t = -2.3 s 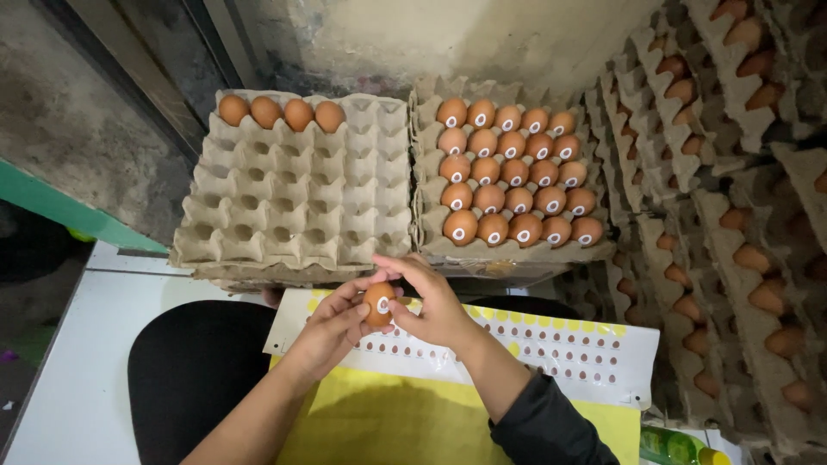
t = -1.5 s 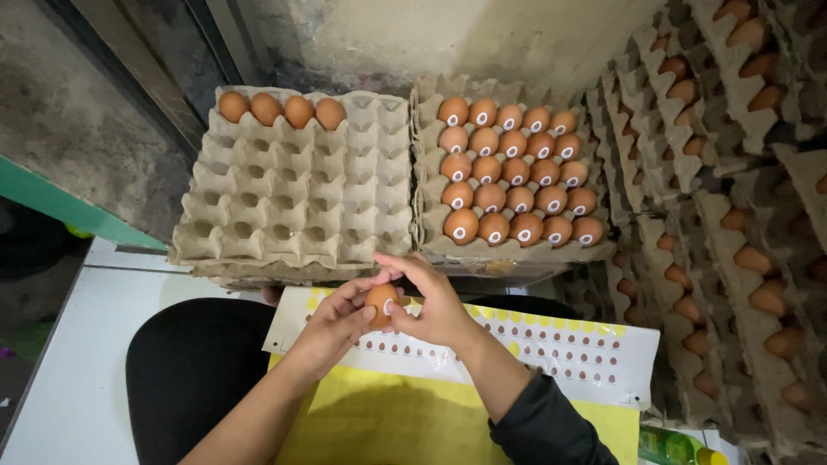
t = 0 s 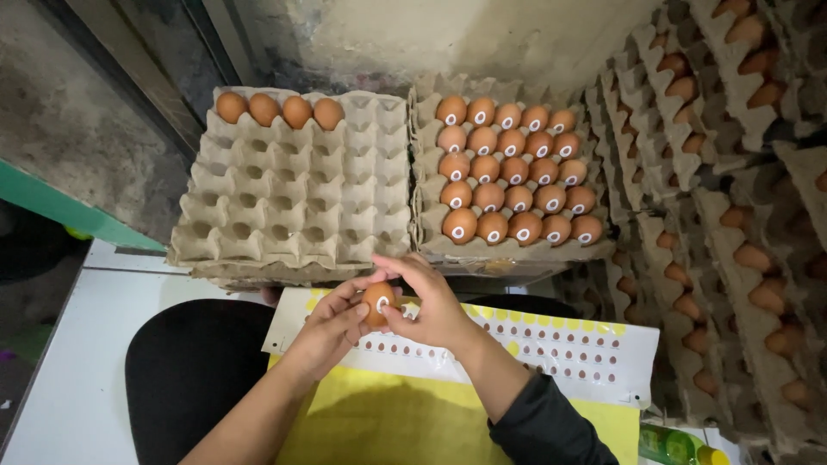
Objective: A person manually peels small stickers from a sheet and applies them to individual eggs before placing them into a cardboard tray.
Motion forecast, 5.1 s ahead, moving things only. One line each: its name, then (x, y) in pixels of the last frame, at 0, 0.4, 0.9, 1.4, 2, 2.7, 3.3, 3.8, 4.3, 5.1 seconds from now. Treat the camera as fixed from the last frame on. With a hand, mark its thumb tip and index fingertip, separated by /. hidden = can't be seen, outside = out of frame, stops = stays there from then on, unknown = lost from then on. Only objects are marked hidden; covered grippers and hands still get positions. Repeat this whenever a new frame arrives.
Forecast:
right hand: (381, 310)/(372, 256) (381, 312)/(372, 256) (386, 303)/(374, 254) (387, 300)/(376, 254) (383, 305)/(375, 257) (380, 312)/(373, 257) (387, 299)/(376, 255) (384, 306)/(375, 255) (394, 306)/(378, 255) (408, 317)/(386, 271)

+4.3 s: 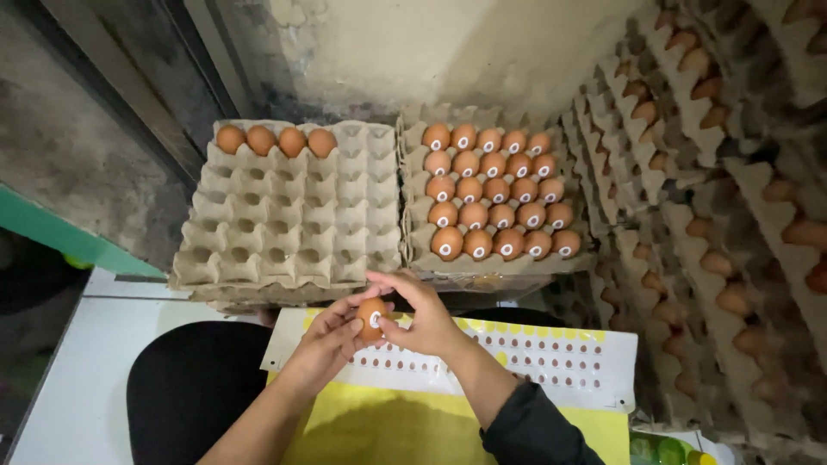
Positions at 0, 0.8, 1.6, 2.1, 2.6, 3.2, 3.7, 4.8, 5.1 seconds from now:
brown egg: (371, 318) (376, 318) (428, 244) (438, 108) (435, 120) (426, 120) stops
left hand: (359, 324)/(375, 294) (365, 324)/(372, 286) (301, 284)/(309, 262) (233, 298)/(237, 283) (242, 329)/(247, 312) (274, 318)/(266, 308) (293, 339)/(283, 320) (295, 341)/(320, 338) (300, 344)/(318, 351)
right hand: (385, 322)/(368, 274) (399, 332)/(375, 289) (446, 250)/(429, 216) (430, 120)/(439, 102) (436, 123)/(431, 114) (413, 223)/(404, 205) (398, 318)/(401, 295) (393, 323)/(388, 311) (378, 332)/(377, 318)

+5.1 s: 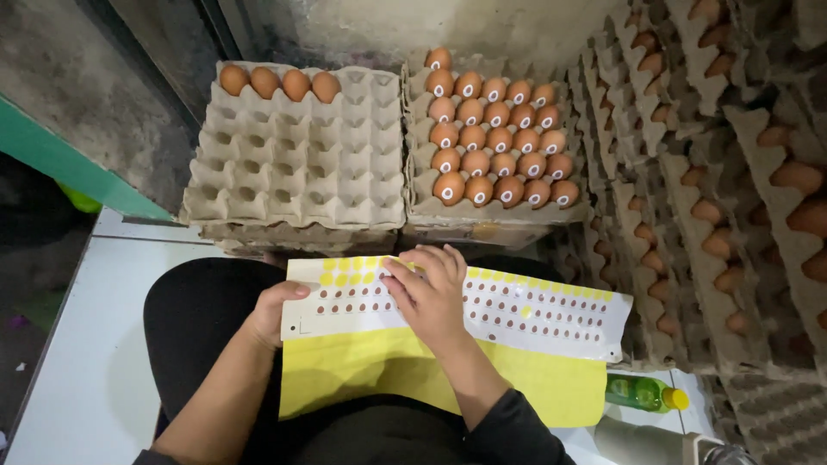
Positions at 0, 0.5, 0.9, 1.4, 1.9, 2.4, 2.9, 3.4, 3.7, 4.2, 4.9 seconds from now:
yellow and white sticker sheet: (448, 337) (448, 340) (447, 340) (448, 341) (449, 341) (449, 341) (450, 339) (456, 337) (454, 343) (454, 331) (464, 297)
left hand: (300, 289)/(319, 298) (315, 289)/(353, 282) (317, 288)/(344, 293) (308, 290)/(330, 294) (311, 290)/(333, 296) (310, 290)/(331, 294) (307, 285)/(329, 291) (316, 278)/(329, 272) (320, 266)/(329, 258) (310, 261)/(319, 252) (307, 256)/(308, 242)
right hand: (382, 277)/(382, 262) (382, 280)/(380, 270) (382, 280)/(379, 273) (382, 280)/(383, 272) (383, 279)/(385, 275) (382, 278)/(384, 275) (384, 285)/(389, 284) (448, 276)/(465, 232) (452, 279)/(461, 238) (459, 266)/(470, 202) (370, 238)/(368, 192)

